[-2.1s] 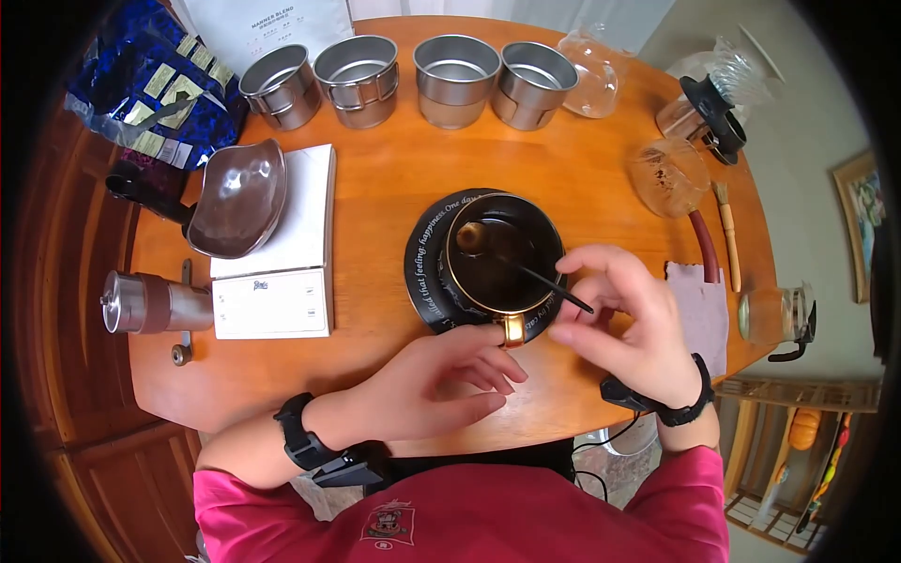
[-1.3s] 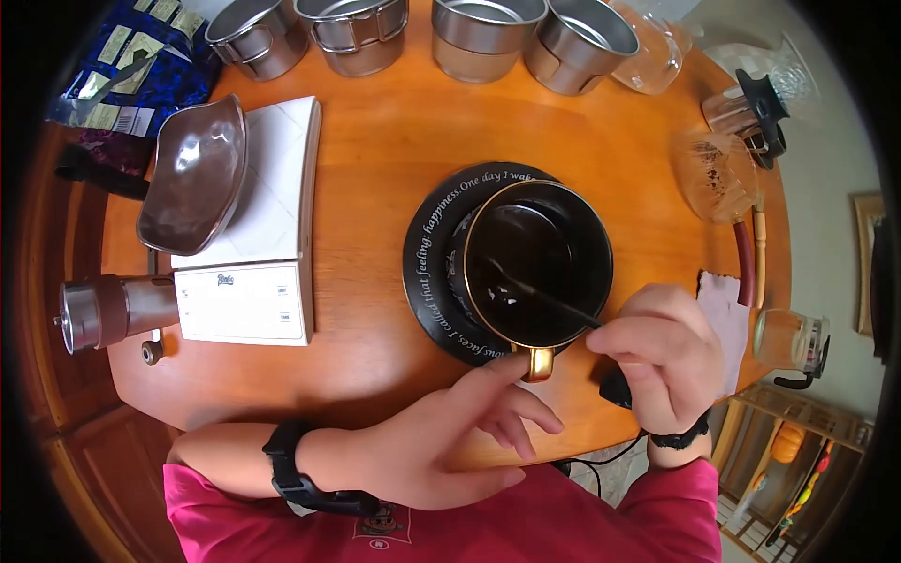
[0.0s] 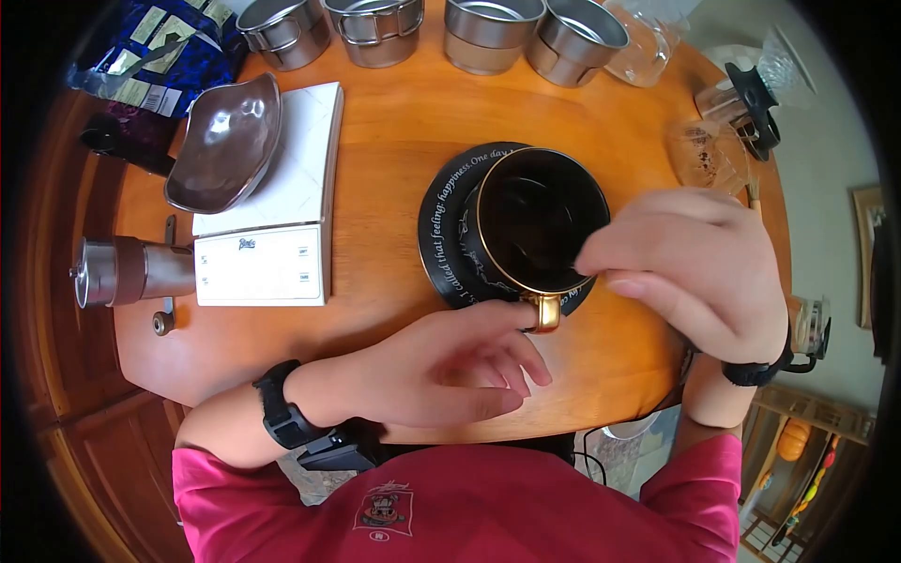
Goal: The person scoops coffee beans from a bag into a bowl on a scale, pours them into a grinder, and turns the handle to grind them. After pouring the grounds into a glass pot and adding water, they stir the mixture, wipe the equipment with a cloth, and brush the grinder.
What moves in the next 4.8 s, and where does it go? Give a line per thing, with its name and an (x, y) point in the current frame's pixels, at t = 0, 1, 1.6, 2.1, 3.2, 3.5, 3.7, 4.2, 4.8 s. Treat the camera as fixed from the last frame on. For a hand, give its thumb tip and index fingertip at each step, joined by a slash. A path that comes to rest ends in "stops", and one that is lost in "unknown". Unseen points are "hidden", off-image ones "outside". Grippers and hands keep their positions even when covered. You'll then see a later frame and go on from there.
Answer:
thin black stirring spoon: (566, 263) (578, 255) (573, 254) hidden (571, 215) (572, 210) (573, 207) (565, 202) (575, 218)
left hand: (511, 406)/(551, 318) (503, 438)/(546, 319) (501, 436)/(547, 314) (498, 427)/(545, 312) unknown
right hand: (620, 280)/(603, 255) (629, 284)/(606, 248) (561, 278)/(551, 255) (555, 272)/(559, 251) (600, 228)/(593, 206) (584, 295)/(578, 275) (607, 216)/(594, 206) (589, 224)/(592, 204) (614, 221)/(616, 211)

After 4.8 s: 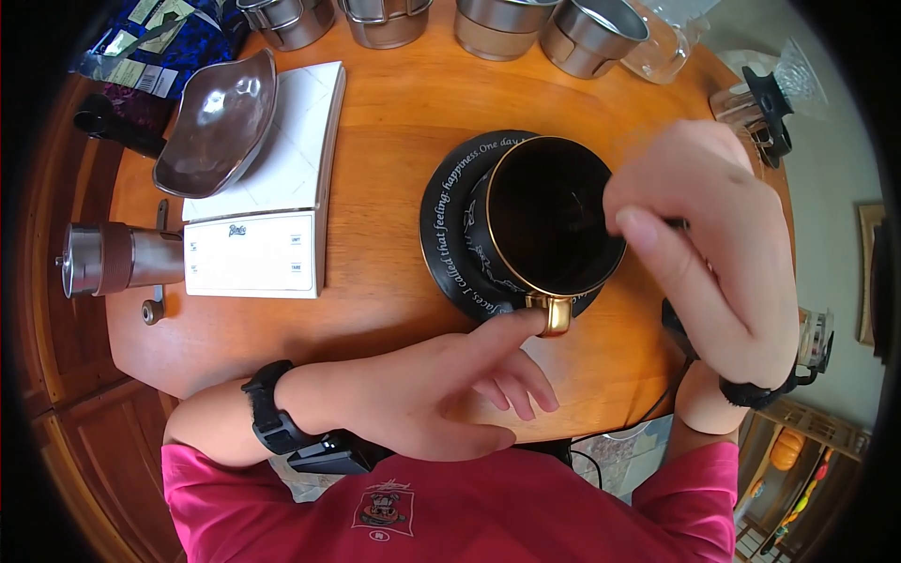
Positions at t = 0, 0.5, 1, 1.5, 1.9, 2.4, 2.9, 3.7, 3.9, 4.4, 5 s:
thin black stirring spoon: (598, 215) (603, 202) (610, 211) (596, 243) (600, 236) (604, 228) (596, 218) (593, 213) (592, 212) (596, 246) hidden
right hand: (643, 222)/(643, 210) (637, 215)/(636, 195) (629, 233)/(617, 199) (610, 268)/(602, 237) (644, 333)/(627, 297) (642, 269)/(644, 236) (640, 246)/(637, 217) (592, 322)/(595, 274) (623, 227)/(623, 205) (589, 283)/(600, 258) (587, 299)/(588, 263)

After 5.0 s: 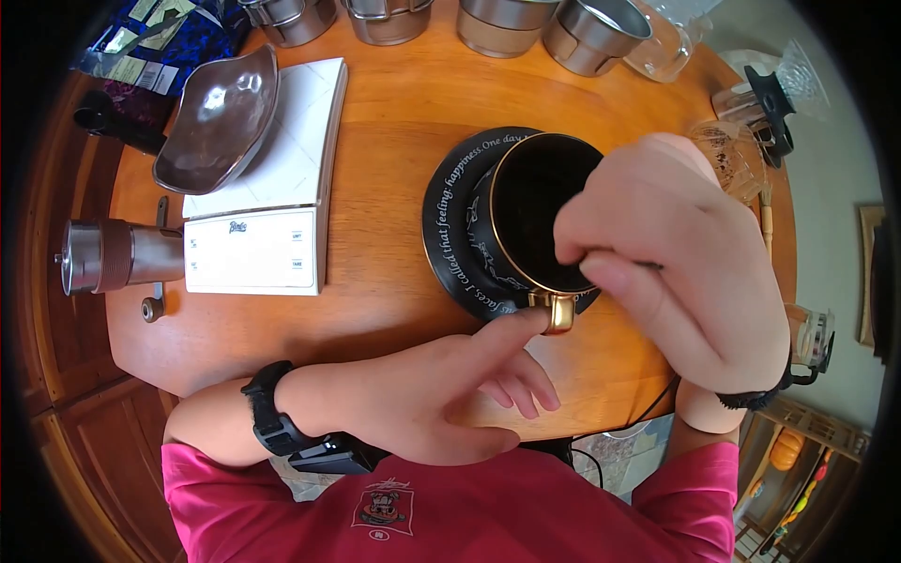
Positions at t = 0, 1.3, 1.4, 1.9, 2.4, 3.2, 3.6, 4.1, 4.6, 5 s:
thin black stirring spoon: hidden hidden (597, 217) hidden hidden (580, 212) (597, 213) (604, 238) (612, 270) (587, 234)
right hand: (593, 296)/(594, 260) (589, 298)/(590, 277) (595, 248)/(599, 225) (586, 286)/(592, 254) (590, 306)/(590, 278) (611, 250)/(619, 230) (598, 249)/(605, 226) (590, 277)/(588, 249) (600, 315)/(600, 277) (626, 259)/(630, 233)

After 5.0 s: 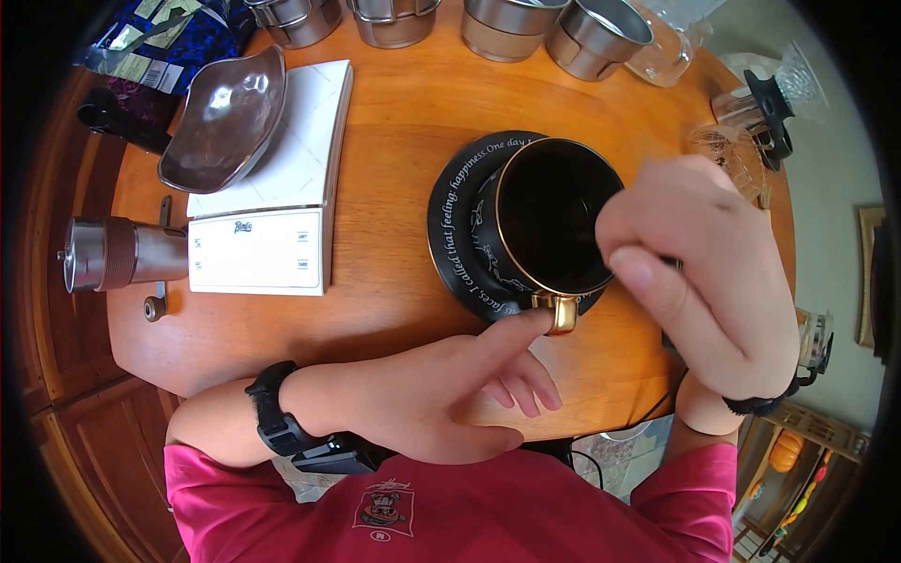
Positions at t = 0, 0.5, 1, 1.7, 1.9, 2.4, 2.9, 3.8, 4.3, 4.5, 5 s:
thin black stirring spoon: (591, 236) (597, 214) (596, 205) (594, 206) (591, 209) (583, 217) (599, 219) (590, 279) (646, 275) (628, 219) (631, 223)
right hand: (629, 261)/(633, 235) (634, 220)/(631, 205) (628, 216)/(627, 197) (618, 219)/(617, 204) (588, 288)/(605, 253) (608, 242)/(617, 224) (592, 241)/(599, 219) (580, 306)/(584, 274) (593, 305)/(593, 281) (608, 242)/(612, 223) (610, 238)/(604, 228)

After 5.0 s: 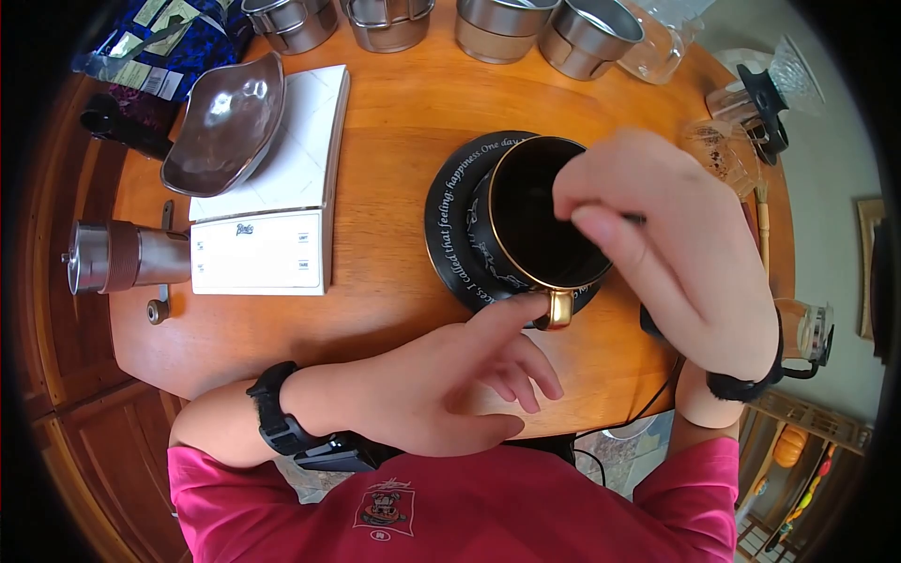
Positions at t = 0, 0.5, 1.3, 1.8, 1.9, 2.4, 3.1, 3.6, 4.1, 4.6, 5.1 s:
black cup with gold rim and handle: (548, 214) (548, 214) (554, 216) (570, 228) (574, 237) (601, 292) (620, 332) (629, 340) (629, 340) (636, 344) (637, 317)
thin black stirring spoon: (619, 215) (600, 234) (594, 210) (600, 218) (605, 233) (634, 303) (620, 337) (632, 336) (644, 348) (667, 322) (660, 294)
black saucer with white lettering: (515, 229) (515, 229) (515, 230) (531, 239) (533, 239) (542, 250) stops
left hand: (509, 427)/(552, 296) (502, 424)/(556, 294) (506, 410)/(551, 324) (514, 309)/(524, 348) (518, 318)/(526, 363) (530, 393)/(537, 422) (540, 419)/(536, 443) (536, 413)/(533, 441) (530, 419)/(531, 441) (529, 426)/(526, 443) (529, 408)/(532, 434)
right hand: (599, 229)/(593, 220) (618, 246)/(600, 224) (634, 198)/(632, 200) (634, 211)/(623, 205) (633, 232)/(622, 223) (687, 330)/(669, 311) (660, 413)/(652, 360) (666, 395)/(671, 340) (663, 386)/(671, 334) (673, 357)/(688, 314) (702, 282)/(698, 277)

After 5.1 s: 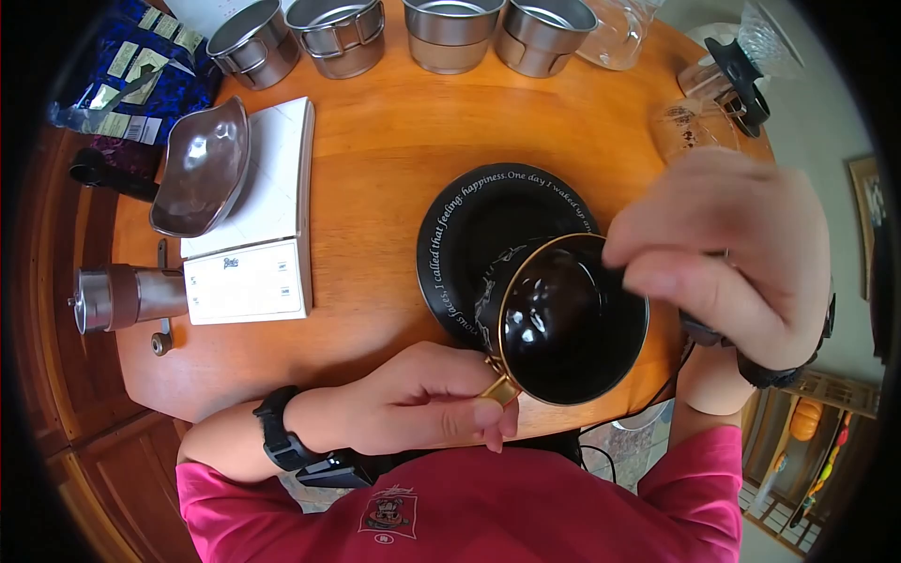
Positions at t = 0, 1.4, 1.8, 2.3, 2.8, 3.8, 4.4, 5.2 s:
black cup with gold rim and handle: (567, 320) (573, 344) (559, 329) (556, 325) (549, 300) (551, 307) (520, 260) (510, 256)
thin black stirring spoon: (601, 291) (610, 306) (585, 332) (593, 330) (588, 326) (598, 303) (562, 274) (526, 288)
left hand: (493, 412)/(503, 437) (490, 425)/(487, 443) (485, 413)/(485, 439) (480, 412)/(496, 437) (478, 383)/(489, 418) (478, 387)/(485, 423) (456, 346)/(476, 392) (465, 344)/(489, 383)
right hand: (645, 274)/(645, 268) (651, 311)/(651, 274) (648, 352)/(653, 329) (679, 358)/(666, 324) (643, 361)/(647, 330) (644, 325)/(648, 286) (605, 284)/(607, 258) (567, 290)/(568, 271)

